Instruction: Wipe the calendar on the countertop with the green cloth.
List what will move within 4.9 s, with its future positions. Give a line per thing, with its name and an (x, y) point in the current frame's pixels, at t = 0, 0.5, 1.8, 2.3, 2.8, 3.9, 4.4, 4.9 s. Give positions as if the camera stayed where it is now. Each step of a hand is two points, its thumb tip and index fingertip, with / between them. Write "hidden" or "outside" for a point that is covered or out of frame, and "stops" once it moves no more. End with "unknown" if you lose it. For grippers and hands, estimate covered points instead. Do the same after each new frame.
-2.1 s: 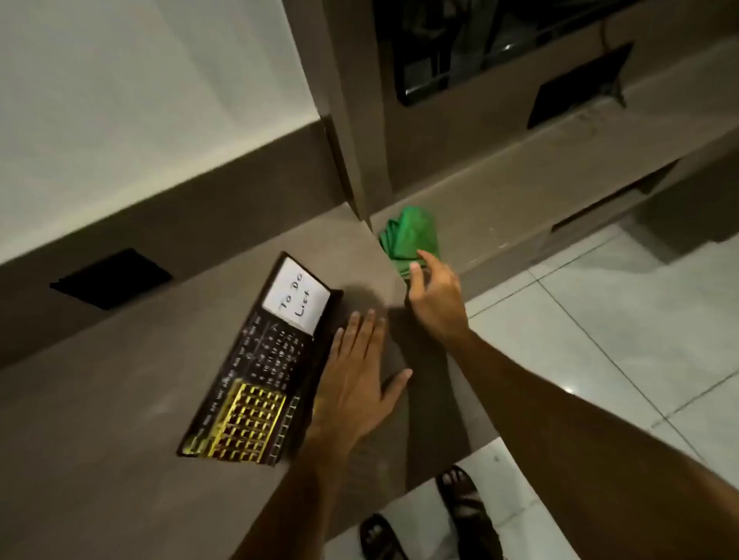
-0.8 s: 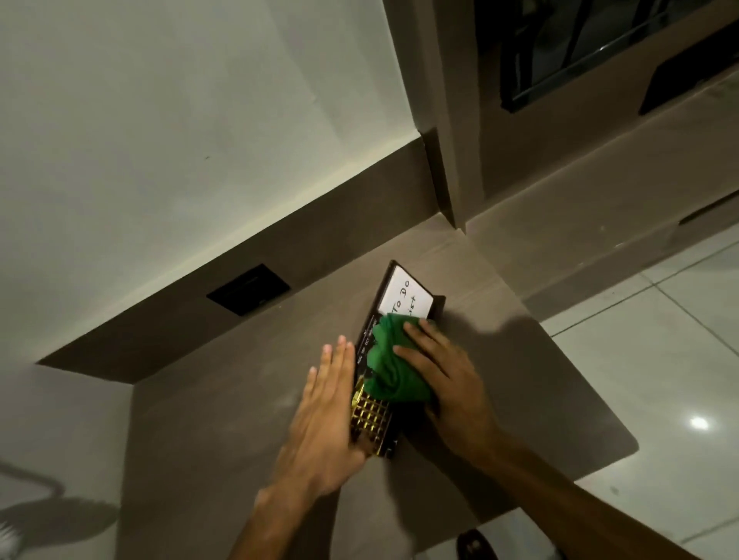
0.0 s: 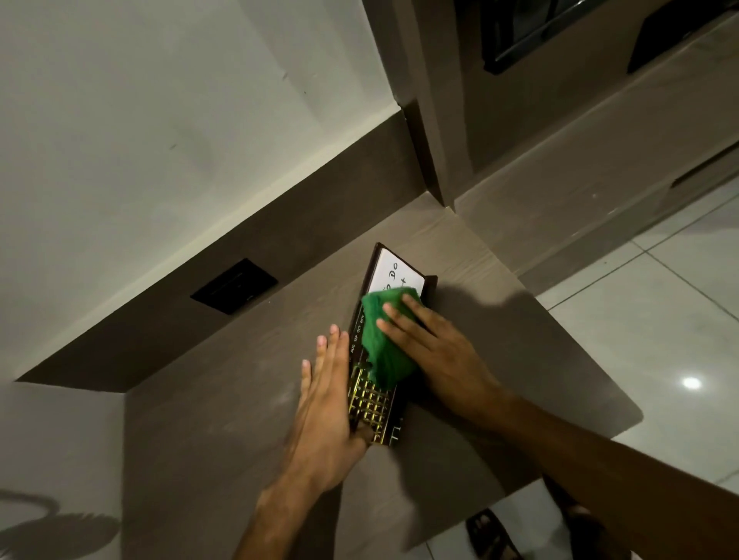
green cloth: (390, 335) (398, 368) (418, 346) (426, 327) (430, 311) (445, 258) (445, 260) (414, 398)
right hand: (411, 357)/(383, 315) (410, 407)/(383, 352) (432, 378)/(410, 327) (439, 369)/(427, 305) (437, 360)/(430, 295) (434, 289)/(451, 237) (434, 292)/(446, 243) (410, 453)/(405, 383)

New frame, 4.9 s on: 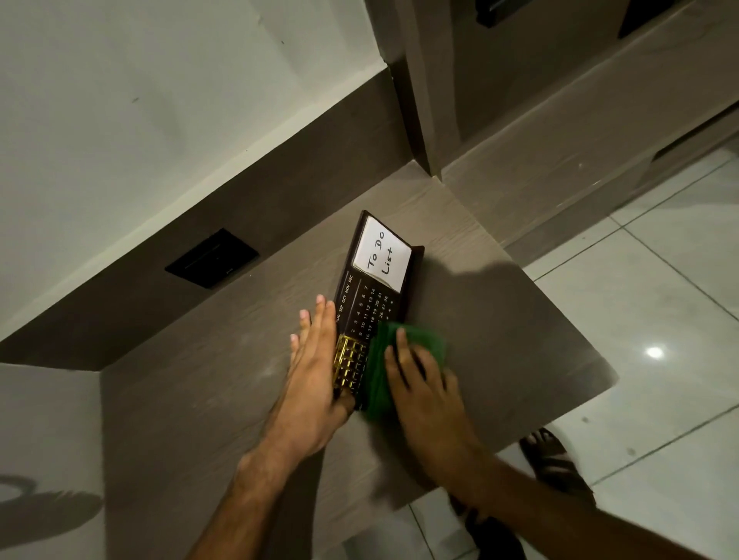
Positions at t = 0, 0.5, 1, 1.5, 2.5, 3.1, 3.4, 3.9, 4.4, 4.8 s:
green cloth: (401, 367) (420, 301) (388, 344) (365, 354) (364, 363) (369, 308) (394, 290) (398, 214) (430, 237) (426, 284)
left hand: (353, 393)/(325, 297) (361, 396)/(326, 295) (351, 391)/(326, 301) (346, 394)/(332, 305) (355, 406)/(343, 307) (354, 402)/(349, 310) (350, 401)/(341, 305) (365, 399)/(346, 296) (359, 398)/(341, 296) (362, 397)/(340, 296)
right hand: (397, 420)/(392, 353) (401, 356)/(408, 292) (404, 387)/(394, 317) (397, 387)/(347, 350) (397, 401)/(343, 371) (398, 343)/(350, 304) (420, 322)/(383, 277) (423, 237)/(390, 192) (451, 262)/(426, 211) (437, 314)/(419, 265)

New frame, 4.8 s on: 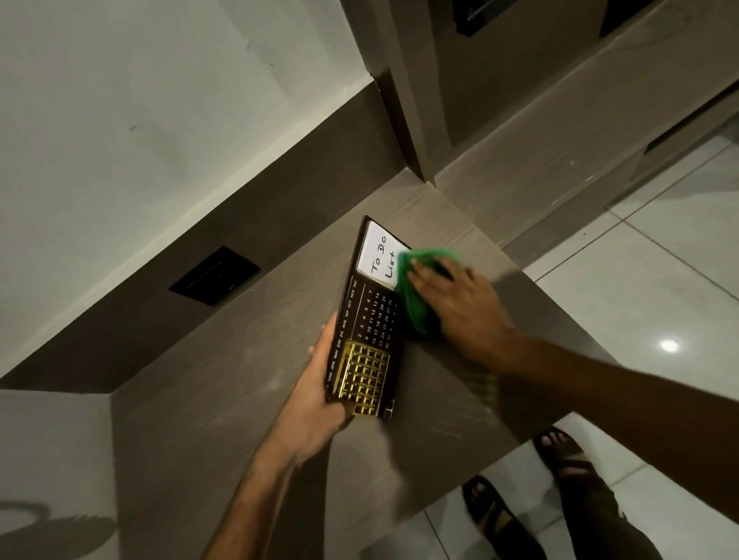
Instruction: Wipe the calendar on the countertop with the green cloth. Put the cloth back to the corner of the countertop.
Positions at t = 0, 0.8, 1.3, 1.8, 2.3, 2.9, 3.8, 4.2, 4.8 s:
green cloth: (425, 289) (428, 282) (432, 249) (404, 362) (423, 288) (432, 235) (428, 358) (495, 178) (489, 188)
left hand: (366, 405)/(339, 305) (360, 402)/(336, 306) (364, 398)/(338, 302) (372, 402)/(334, 306) (365, 401)/(335, 308) (367, 401)/(339, 306) (368, 387)/(300, 292) (502, 297)/(463, 242) (510, 312)/(471, 267)
right hand: (438, 318)/(417, 270) (411, 310)/(414, 266) (429, 273)/(427, 221) (427, 366)/(394, 316) (426, 327)/(420, 270) (425, 266)/(431, 222) (468, 395)/(442, 315) (526, 194)/(516, 147) (494, 231)/(477, 188)

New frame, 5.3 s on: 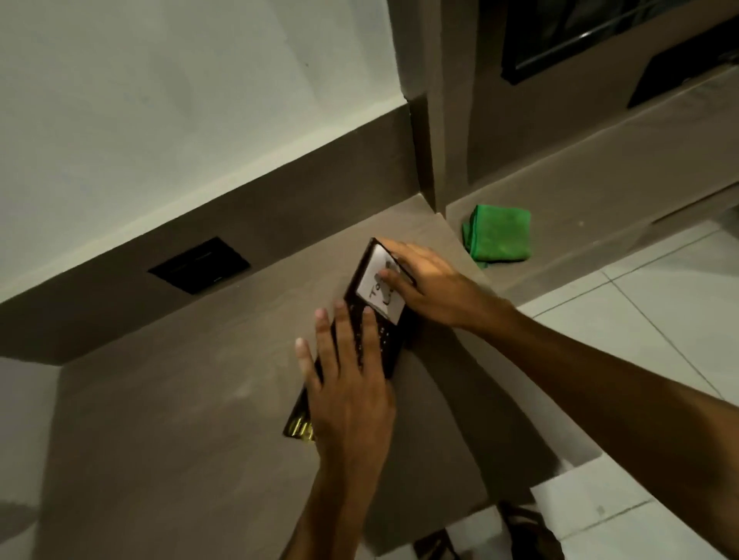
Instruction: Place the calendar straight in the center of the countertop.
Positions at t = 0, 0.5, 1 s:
dark desk calendar with to-do list note: (352, 341) (313, 348) (274, 332)
left hand: (396, 393)/(361, 312) (295, 388)/(212, 339) (246, 379)/(158, 339)
right hand: (383, 270)/(379, 239) (384, 330)/(379, 289) (356, 334)/(341, 275)

